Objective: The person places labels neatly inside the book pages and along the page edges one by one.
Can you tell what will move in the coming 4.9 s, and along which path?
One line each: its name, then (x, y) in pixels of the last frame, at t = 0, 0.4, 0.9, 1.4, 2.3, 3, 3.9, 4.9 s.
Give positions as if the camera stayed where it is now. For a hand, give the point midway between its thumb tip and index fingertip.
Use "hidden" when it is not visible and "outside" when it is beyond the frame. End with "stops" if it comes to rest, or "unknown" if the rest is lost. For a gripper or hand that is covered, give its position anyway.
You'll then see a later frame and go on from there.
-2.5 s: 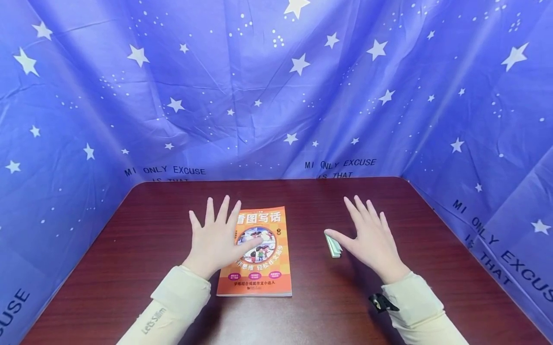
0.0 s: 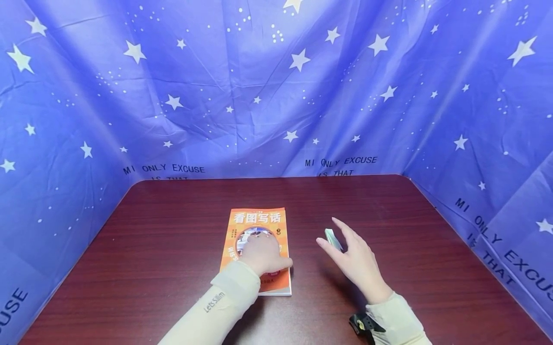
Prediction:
orange-covered picture book: (257, 249) (256, 249) (257, 250) (256, 250) (246, 248) (234, 248) (228, 243) (226, 247)
left hand: (288, 259) (289, 255) (287, 258) (277, 232) (228, 225) (222, 244) (230, 262) (249, 273)
right hand: (333, 228) (332, 229) (334, 229) (331, 225) (317, 223) (303, 227) (295, 244) (293, 246)

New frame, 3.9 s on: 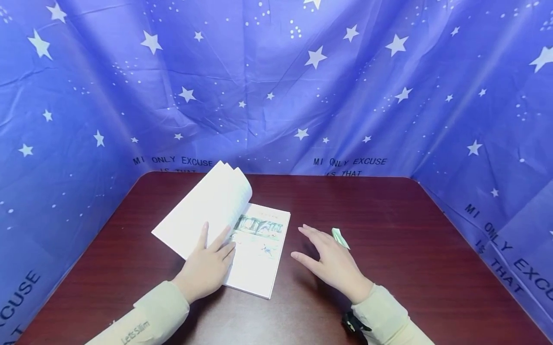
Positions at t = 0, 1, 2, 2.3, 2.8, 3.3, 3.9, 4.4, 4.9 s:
left hand: (238, 256) (256, 268) (278, 276) (264, 271) (251, 267) stops
right hand: (303, 241) (302, 243) (297, 253) (297, 263) (298, 270) (298, 270) (298, 270) (302, 269) (310, 251)

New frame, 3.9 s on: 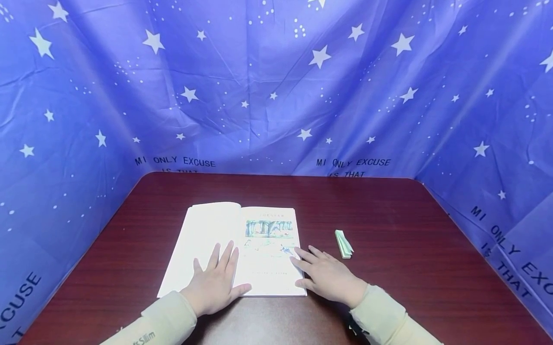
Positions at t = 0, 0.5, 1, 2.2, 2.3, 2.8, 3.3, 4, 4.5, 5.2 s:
right hand: (301, 273) (305, 271) (313, 253) (356, 241) (356, 242) (355, 246) (354, 240) (351, 239) stops

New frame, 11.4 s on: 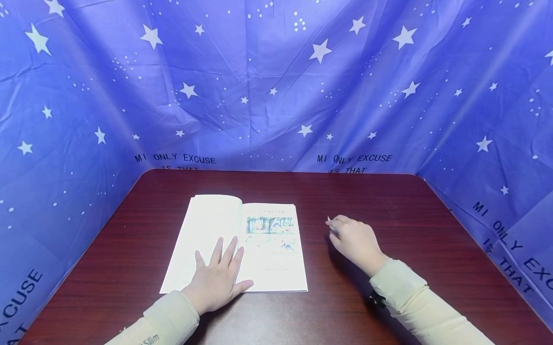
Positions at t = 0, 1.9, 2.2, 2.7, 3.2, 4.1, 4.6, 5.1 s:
single pale green sticky label: (332, 226) (319, 245) (317, 250) (312, 253) (307, 260) stops
right hand: (337, 228) (323, 246) (320, 250) (316, 254) (313, 258) stops

